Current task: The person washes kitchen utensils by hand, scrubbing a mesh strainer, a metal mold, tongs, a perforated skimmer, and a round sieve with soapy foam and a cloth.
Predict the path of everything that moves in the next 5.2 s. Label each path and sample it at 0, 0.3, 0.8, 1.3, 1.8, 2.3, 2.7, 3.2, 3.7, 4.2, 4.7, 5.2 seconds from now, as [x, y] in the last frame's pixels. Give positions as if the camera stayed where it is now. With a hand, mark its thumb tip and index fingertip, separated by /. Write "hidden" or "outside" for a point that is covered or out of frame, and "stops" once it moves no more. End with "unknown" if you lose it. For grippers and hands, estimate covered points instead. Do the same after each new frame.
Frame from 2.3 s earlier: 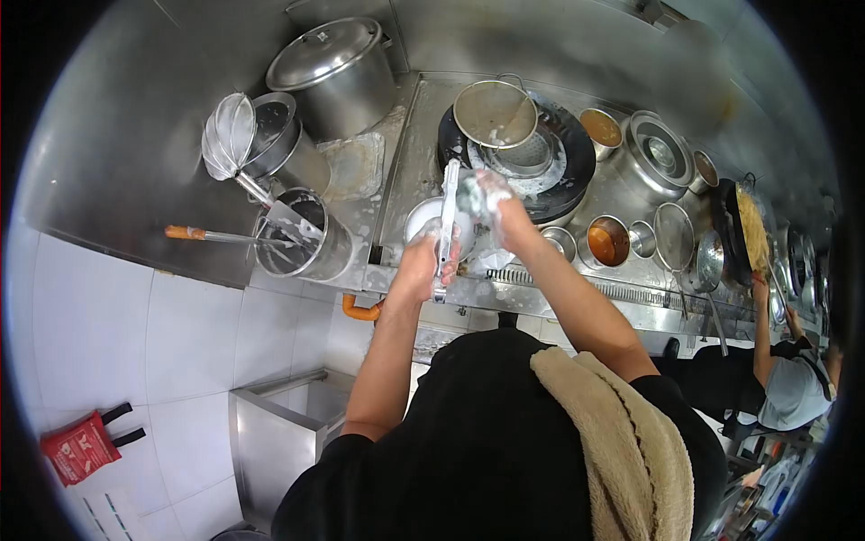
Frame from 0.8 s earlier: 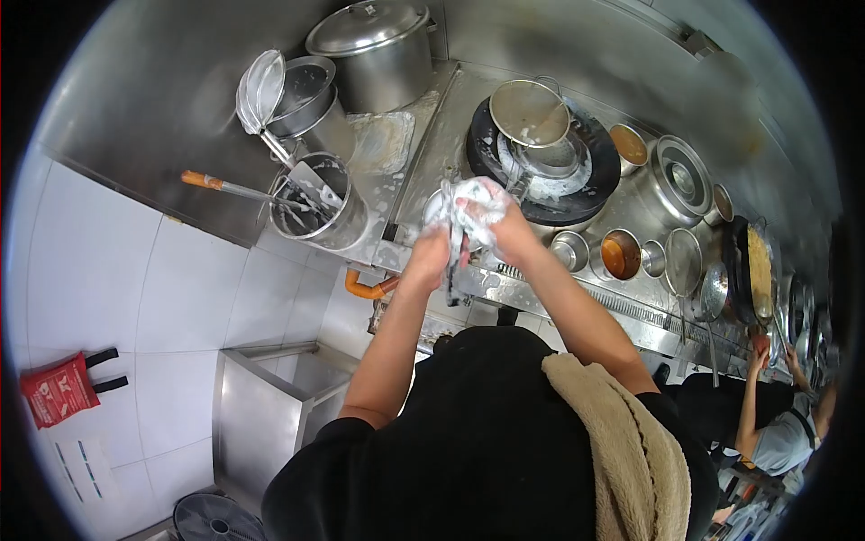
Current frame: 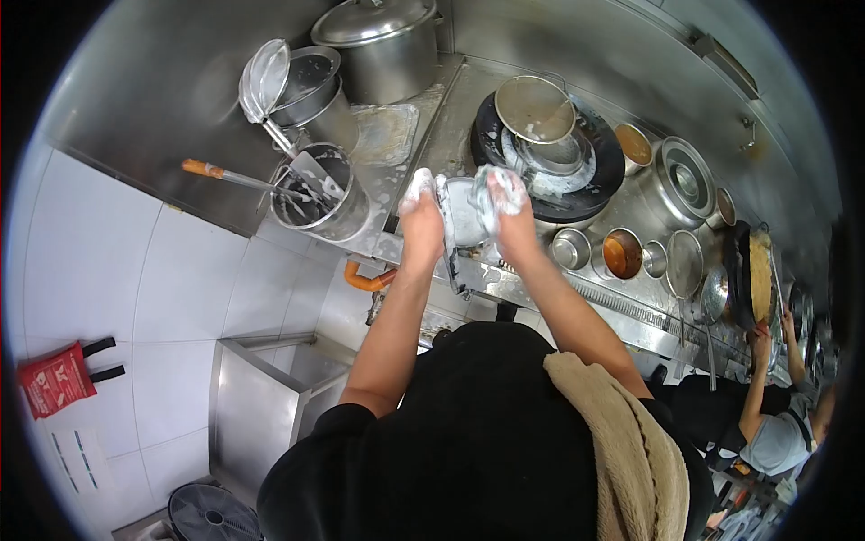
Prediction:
metal tongs: [449, 237] [440, 217] [459, 223] [458, 225] [465, 222] [469, 218] [474, 229] [473, 227] [473, 227] [472, 225] [472, 223] [469, 200]
soapy blue sponge: [497, 196] [464, 241] [487, 259] [485, 262] [488, 260] [493, 262] [510, 261] [509, 260] [502, 258] [501, 259] [495, 260] [493, 222]
left hand: [424, 183]/[436, 178] [411, 177]/[410, 163] [423, 172]/[436, 155] [425, 162]/[441, 162] [434, 161]/[446, 162] [428, 159]/[442, 156] [432, 176]/[431, 168] [440, 168]/[444, 166] [440, 166]/[443, 158] [438, 166]/[442, 158] [424, 160]/[434, 153] [440, 187]/[440, 178]
right hand: [489, 180]/[488, 173] [450, 254]/[451, 232] [478, 239]/[454, 235] [480, 237]/[458, 233] [486, 233]/[463, 233] [490, 233]/[466, 237] [495, 241]/[479, 242] [497, 244]/[482, 248] [491, 241]/[475, 245] [491, 243]/[474, 245] [492, 240]/[471, 245] [485, 222]/[490, 205]

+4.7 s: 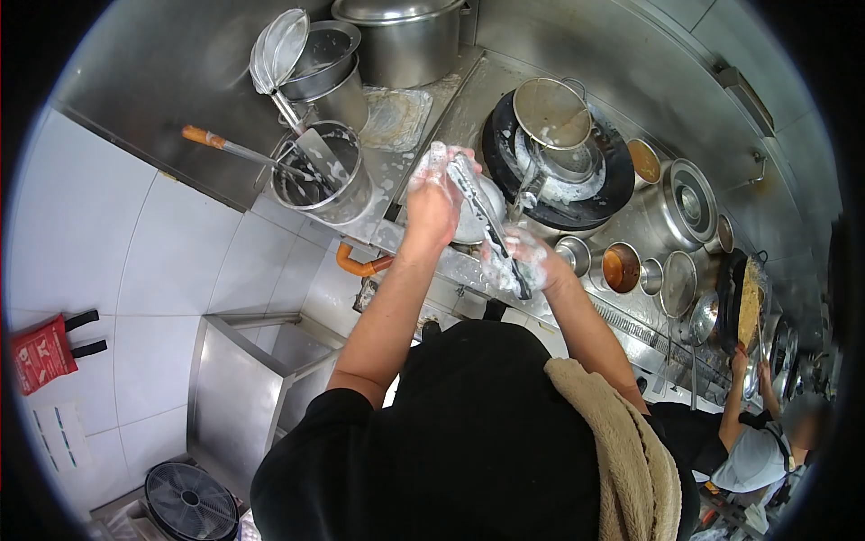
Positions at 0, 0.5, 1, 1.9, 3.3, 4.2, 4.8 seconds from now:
metal tongs: [489, 227] [486, 202] [474, 218] [474, 213] [473, 202] [314, 175] hidden
soapy blue sponge: [508, 268] [508, 228] [502, 244] [500, 242] [486, 229] [469, 214] [465, 214]
left hand: [447, 155]/[458, 149] [458, 184]/[459, 175] [439, 170]/[450, 168] [431, 162]/[445, 166] [469, 216]/[476, 216] [303, 178]/[304, 175] [549, 199]/[520, 193]
right hand: [508, 248]/[485, 248] [500, 226]/[507, 209] [488, 241]/[491, 228] [487, 238]/[490, 226] [474, 235]/[481, 213] [465, 226]/[466, 218] [456, 216]/[455, 209]

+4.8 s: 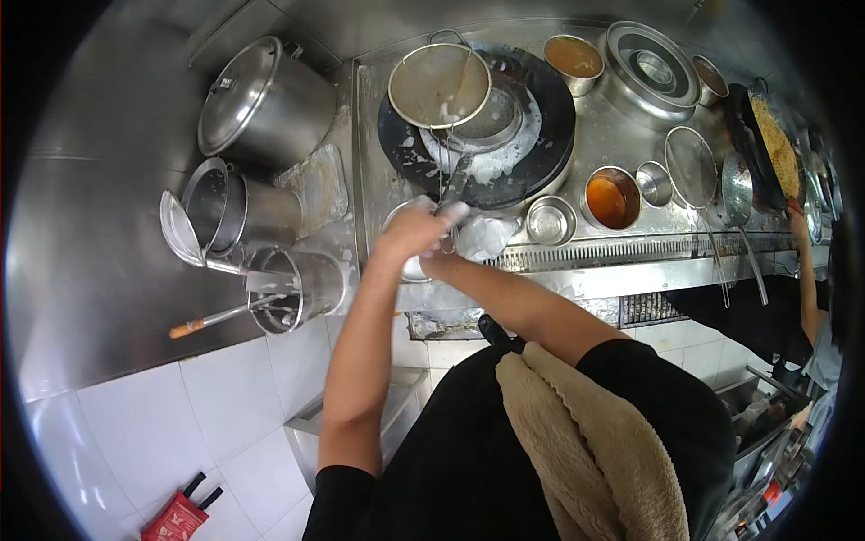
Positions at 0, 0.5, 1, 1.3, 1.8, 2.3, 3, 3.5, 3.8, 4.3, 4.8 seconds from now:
soapy blue sponge: [411, 256] [414, 252] [394, 283] [411, 118] [364, 195] [390, 74] [292, 186] [347, 133] [337, 297] [342, 200] [329, 140]
perforated steel skimmer: [492, 122] [497, 108] [401, 46] [302, 97] [438, 137] [418, 142] [377, 189] [358, 191] [321, 193] [317, 189] [328, 194]
left hand: [455, 217]/[431, 221] [455, 193]/[443, 191] [377, 231]/[376, 189] [324, 309]/[306, 253] [432, 275]/[421, 238] [416, 312]/[402, 280] [396, 292]/[386, 285] [376, 301]/[385, 304] [365, 289]/[378, 296] [338, 279]/[365, 281] [363, 296]/[375, 300]
right hand: [417, 249]/[414, 240] [413, 262]/[412, 243] [384, 290]/[387, 266] [393, 126]/[400, 103] [365, 199]/[340, 180] [371, 78]/[375, 77] [306, 208]/[279, 199] [340, 147]/[326, 138] [341, 282]/[306, 264] [348, 250]/[317, 227] [319, 151]/[302, 134]

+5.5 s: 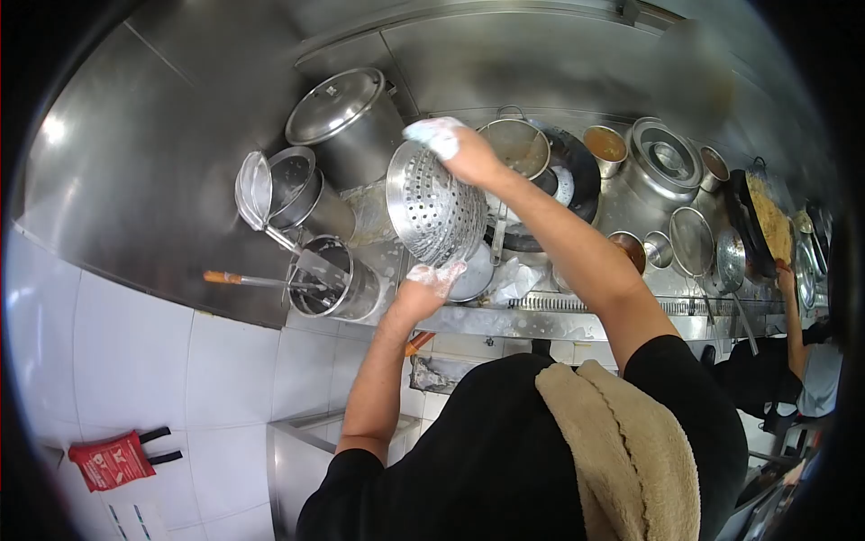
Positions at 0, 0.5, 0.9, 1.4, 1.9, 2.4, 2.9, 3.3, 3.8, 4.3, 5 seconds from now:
soapy blue sponge: [431, 135] [381, 194] [413, 136] [493, 175] [429, 176] [428, 201] [443, 242] [456, 268] [386, 251] [376, 257] [386, 159]
perforated steel skimmer: [437, 203] [431, 215] [434, 211] [454, 224] [399, 211] [391, 188] [385, 218] [365, 235] [378, 218] [397, 213] [396, 217]
left hand: [445, 276]/[457, 264] [447, 271]/[450, 261] [446, 282]/[455, 268] [452, 271]/[455, 285] [436, 273]/[433, 266] [419, 246]/[406, 245] [400, 268]/[405, 268] [390, 282]/[392, 278] [396, 266]/[401, 264] [408, 273]/[413, 269] [412, 271]/[418, 272]
right hand: [421, 156]/[410, 140] [395, 225]/[371, 215] [400, 141]/[404, 145] [482, 174]/[476, 179] [423, 189]/[412, 170] [415, 203]/[420, 192] [435, 238]/[444, 241] [462, 273]/[463, 259] [397, 250]/[392, 238] [388, 253]/[375, 247] [400, 179]/[384, 175]

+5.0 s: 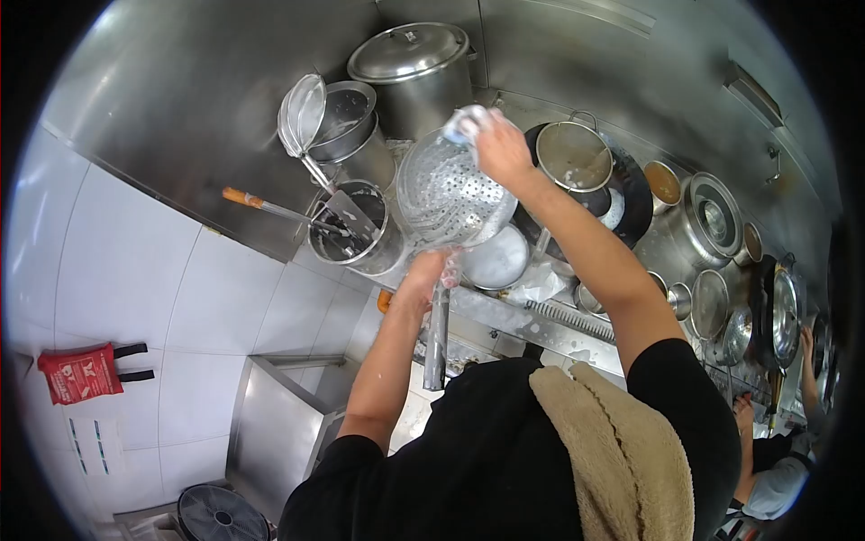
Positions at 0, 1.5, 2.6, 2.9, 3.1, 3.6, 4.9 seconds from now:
soapy blue sponge: [466, 126] [483, 174] [484, 138] [477, 138] [421, 181] [449, 194] [477, 266]
perforated steel skimmer: [454, 188] [423, 159] [456, 162] [449, 161] [459, 147] [440, 153] [333, 106]
left hand: [455, 249]/[460, 251] [435, 215]/[444, 227] [456, 231]/[455, 236] [452, 233]/[447, 239] [453, 228]/[450, 232] [446, 224]/[442, 226] [357, 134]/[377, 127]
right hand: [474, 152]/[459, 141] [475, 170]/[486, 162] [484, 158]/[474, 140] [479, 157]/[470, 141] [441, 185]/[430, 169] [464, 195]/[455, 179] [461, 272]/[462, 257]

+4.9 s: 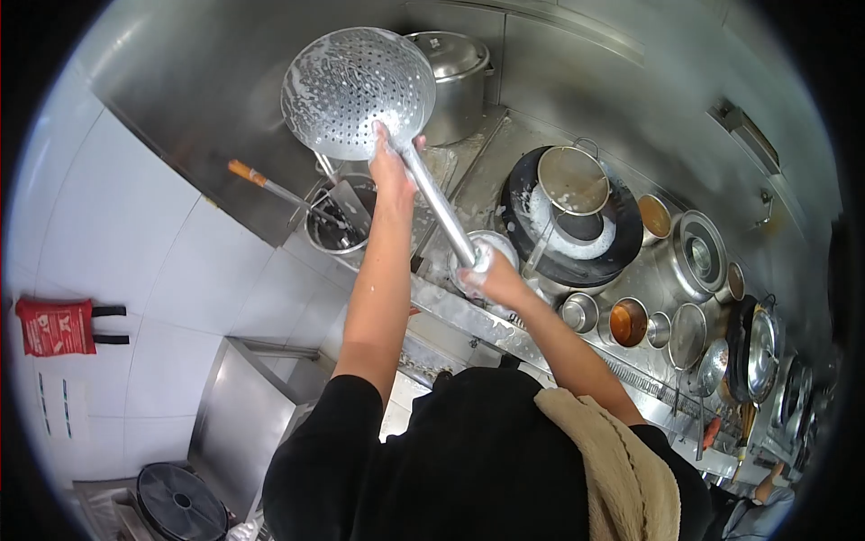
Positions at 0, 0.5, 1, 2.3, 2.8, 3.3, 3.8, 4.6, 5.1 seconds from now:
soapy blue sponge: [474, 269] [492, 245] [480, 244] [478, 267] [512, 272] [530, 291] [581, 203] [510, 171] [494, 171]
perforated steel skimmer: [358, 95] [342, 116] [225, 102] [300, 175] stops
round mesh sieve: [573, 180] [573, 180] [573, 180] [573, 180] [573, 180] [578, 183] [546, 166] [515, 167] [535, 183]
left hand: [377, 126]/[396, 122] [286, 119]/[289, 116] [179, 93]/[174, 81] [261, 184]/[252, 174] [367, 226]/[363, 223] [555, 238]/[545, 229] [503, 246]/[505, 254] [454, 278]/[450, 291] [461, 305]/[460, 309]
right hand: [458, 273]/[461, 259] [476, 259]/[477, 238] [470, 251]/[486, 228] [473, 268]/[474, 265] [522, 272]/[515, 273] [531, 283]/[536, 282] [577, 209]/[585, 195] [524, 171]/[517, 160] [502, 177]/[491, 164]

